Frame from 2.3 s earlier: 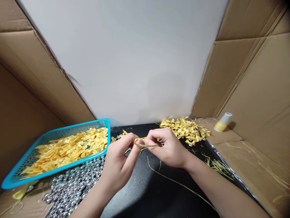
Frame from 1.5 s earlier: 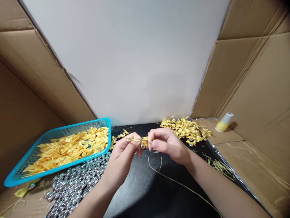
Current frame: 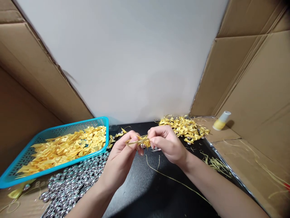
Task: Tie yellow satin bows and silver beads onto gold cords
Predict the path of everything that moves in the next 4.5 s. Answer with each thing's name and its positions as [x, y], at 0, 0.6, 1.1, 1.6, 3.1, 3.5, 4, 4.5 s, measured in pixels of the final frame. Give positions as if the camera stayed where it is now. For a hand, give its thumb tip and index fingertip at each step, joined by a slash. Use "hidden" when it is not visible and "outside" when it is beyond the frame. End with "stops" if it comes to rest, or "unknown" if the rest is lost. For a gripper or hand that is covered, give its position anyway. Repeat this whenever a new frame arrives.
yellow satin bow with bead and gold loop: [145, 142] [139, 134] [140, 133] [142, 136] [144, 137] [144, 137] stops
pink thread snips: [157, 150] [157, 150] [157, 150] [157, 150] [161, 150] [166, 144] stops
left hand: [137, 137]/[138, 149] [146, 138]/[145, 138] [141, 137]/[140, 130] [138, 139]/[137, 137] [139, 139]/[139, 139] [137, 141]/[138, 141] [143, 141]/[141, 140] [144, 142]/[141, 140]
right hand: [149, 142]/[155, 149] [143, 134]/[152, 144] [145, 134]/[149, 142] [149, 137]/[149, 132] [163, 156]/[162, 156] [164, 148]/[164, 149] [162, 146]/[162, 151] [162, 145]/[163, 150]

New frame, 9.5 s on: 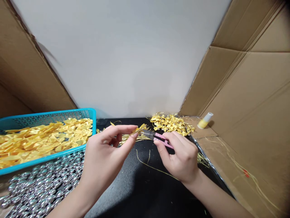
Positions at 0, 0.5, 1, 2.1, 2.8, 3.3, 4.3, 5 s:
yellow satin bow with bead and gold loop: [139, 129] [139, 129] [140, 130] [141, 129] [143, 130] [145, 132] [146, 137] [147, 133]
pink thread snips: [156, 137] [156, 137] [156, 138] [160, 138] [166, 126] [170, 128] [165, 141] [164, 138]
left hand: [136, 133]/[135, 131] [136, 134]/[135, 131] [137, 135]/[137, 132] [137, 133]/[134, 131] [136, 133]/[135, 129] [138, 136]/[136, 134] [142, 144]/[138, 148] [140, 140]/[136, 142]
right hand: [158, 140]/[159, 140] [157, 140]/[159, 139] [156, 142]/[159, 140] [160, 139]/[160, 141] [163, 126]/[163, 126] [173, 132]/[166, 137] [170, 146]/[164, 146] [166, 141]/[163, 146]

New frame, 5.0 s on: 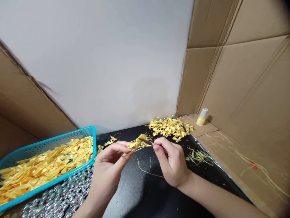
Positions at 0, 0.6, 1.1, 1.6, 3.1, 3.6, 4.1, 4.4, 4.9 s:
yellow satin bow with bead and gold loop: [137, 142] [141, 143] [150, 141] [147, 147] hidden hidden hidden hidden hidden
pink thread snips: [154, 145] [162, 130] [168, 127] [161, 140] [151, 153] [154, 145] [163, 136] [211, 106] [186, 152]
left hand: [131, 151]/[127, 154] [137, 146]/[134, 146] [138, 140]/[138, 141] [149, 149]/[149, 151] unknown
right hand: [156, 147]/[154, 153] [155, 133]/[160, 145] [153, 139]/[166, 135] [150, 145]/[158, 147] [152, 161]/[158, 158] [156, 148]/[156, 144] [162, 137]/[162, 135] [210, 108]/[203, 107] [186, 154]/[185, 153]

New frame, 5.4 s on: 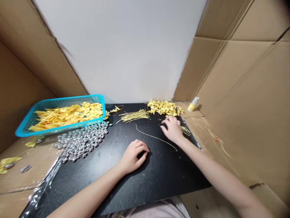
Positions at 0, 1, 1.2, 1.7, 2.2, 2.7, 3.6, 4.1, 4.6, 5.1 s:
long gold cord: [156, 137] [153, 138] [144, 142] [142, 148] [139, 148] stops
left hand: [146, 153]/[150, 153] [138, 126]/[138, 125] [135, 118]/[136, 128] [143, 131]/[143, 137] [138, 132]/[137, 138] [138, 133]/[136, 139] [139, 137]/[134, 142] [139, 135]/[134, 141] [137, 133]/[135, 139] [139, 133]/[138, 140]
right hand: [162, 126]/[161, 125] [130, 117]/[134, 120] [136, 110]/[140, 113] [143, 130]/[144, 128] [138, 136]/[140, 137] [140, 136]/[141, 137] [141, 134]/[142, 137] [146, 134]/[144, 137] [142, 136]/[139, 136] [142, 134]/[139, 133]

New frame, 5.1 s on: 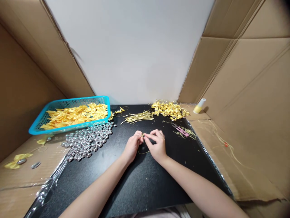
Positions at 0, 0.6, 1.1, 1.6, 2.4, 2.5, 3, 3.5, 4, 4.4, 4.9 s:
left hand: [142, 135]/[141, 142] [142, 135]/[142, 143] [141, 138]/[139, 145] [143, 139]/[138, 147] [142, 138]/[135, 145] [142, 138]/[135, 145] [143, 139]/[136, 145] [144, 135]/[140, 141] [144, 135]/[143, 138] stops
right hand: [146, 137]/[142, 135] [146, 135]/[148, 135] [146, 136]/[146, 136] [145, 136]/[148, 136] [146, 140]/[145, 141] [145, 140]/[145, 141] [144, 140]/[144, 141] [145, 137]/[146, 139] [147, 134]/[147, 133] stops

